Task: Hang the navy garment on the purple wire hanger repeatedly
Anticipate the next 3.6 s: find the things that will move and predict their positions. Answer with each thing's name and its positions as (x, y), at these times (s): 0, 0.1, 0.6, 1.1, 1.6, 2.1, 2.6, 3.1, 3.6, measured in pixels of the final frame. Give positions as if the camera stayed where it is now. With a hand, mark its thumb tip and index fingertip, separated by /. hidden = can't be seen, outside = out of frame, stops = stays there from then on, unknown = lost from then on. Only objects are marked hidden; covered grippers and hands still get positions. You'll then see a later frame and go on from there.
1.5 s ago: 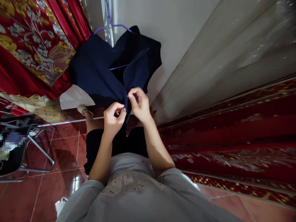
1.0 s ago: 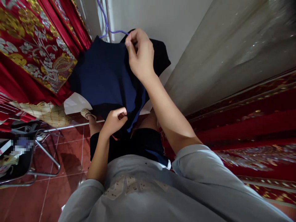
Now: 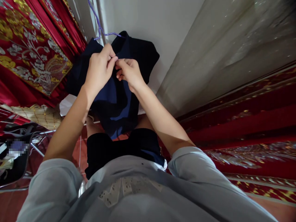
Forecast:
navy garment: (118, 86) (117, 87) (115, 88) (118, 83) (117, 100) (117, 106) (120, 102) (110, 97) (110, 99)
left hand: (118, 57)/(117, 61) (116, 57)/(117, 59) (112, 53)/(114, 54) unknown
right hand: (114, 57)/(116, 66) (113, 54)/(116, 66) (113, 62)/(114, 73) (119, 89)/(120, 94) (123, 101)/(121, 100) (109, 80)/(111, 80) (122, 66)/(133, 73) (124, 67)/(134, 74) (123, 72)/(125, 63)

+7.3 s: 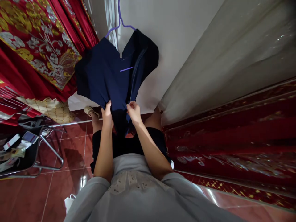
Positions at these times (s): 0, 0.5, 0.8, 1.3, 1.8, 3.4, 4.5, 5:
navy garment: (118, 79) (127, 76) (128, 74) (123, 77) (124, 78) (126, 82) (126, 98) (125, 97)
left hand: (111, 101)/(111, 100) (126, 110)/(129, 109) (123, 108)/(126, 107) (124, 108)/(126, 110) (128, 111)/(129, 114) unknown
right hand: (126, 105)/(128, 106) (124, 104)/(130, 109) (125, 106)/(126, 107) (126, 105)/(125, 107) (131, 36)/(132, 44) (130, 91)/(129, 92) (135, 66)/(137, 71) (131, 67)/(134, 72)

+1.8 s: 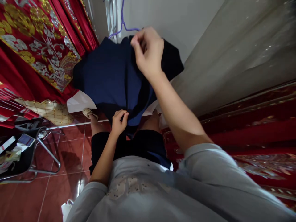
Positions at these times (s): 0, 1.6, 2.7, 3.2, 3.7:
navy garment: (124, 80) (126, 84) (126, 100) (125, 98) (132, 89)
right hand: (131, 40)/(132, 48) (129, 93)/(129, 94) (134, 69)/(136, 73) (131, 69)/(133, 74) (154, 61)/(164, 64)

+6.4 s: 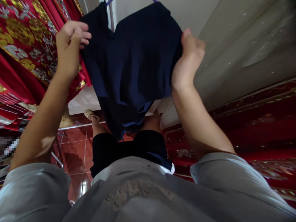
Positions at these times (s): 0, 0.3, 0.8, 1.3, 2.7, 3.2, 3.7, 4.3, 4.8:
navy garment: (132, 65) (116, 104) (112, 107) (120, 78) (122, 87) (115, 85) (120, 84) (117, 83) (117, 82)
purple wire hanger: (111, 2) (96, 50) (83, 77) (94, 28) (109, 38) stops
left hand: (80, 25)/(88, 28) (89, 44)/(103, 56) (88, 79)/(84, 82) (100, 75)/(98, 67) (88, 83)/(89, 86) (111, 88)/(108, 92) (118, 115)/(119, 110) (118, 109)/(119, 108) (119, 108)/(120, 107)
right hand: (184, 31)/(188, 53) (118, 103)/(120, 105) (132, 78)/(133, 84) (151, 17)/(142, 33) (168, 52)/(150, 56) (118, 98)/(121, 98) (121, 111)/(123, 115) (117, 108)/(119, 111) (117, 84)/(118, 89)

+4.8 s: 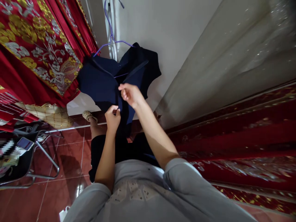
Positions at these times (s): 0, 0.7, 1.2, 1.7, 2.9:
navy garment: (118, 83) (122, 88) (119, 82) (123, 100) (119, 99)
left hand: (119, 109)/(120, 109) (113, 53)/(116, 50) unknown
right hand: (118, 85)/(119, 90) (119, 45)/(117, 58) (116, 88)/(119, 93) (120, 108)/(121, 104) (134, 71)/(141, 74)

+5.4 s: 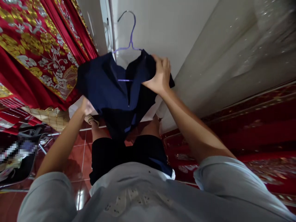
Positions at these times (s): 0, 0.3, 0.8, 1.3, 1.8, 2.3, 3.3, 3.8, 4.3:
navy garment: (123, 91) (117, 85) (111, 88) (115, 87) (120, 85) (119, 85) (118, 86) (117, 86) (117, 89)
purple wire hanger: (130, 48) (112, 32) (115, 50) stops
right hand: (138, 79)/(149, 56) (132, 71)/(134, 40) (120, 99)/(124, 96) (124, 108)/(132, 113) (123, 112)/(124, 112) (126, 111)/(126, 113) (120, 108)/(121, 110) (121, 97)/(121, 99) (123, 68)/(124, 71)

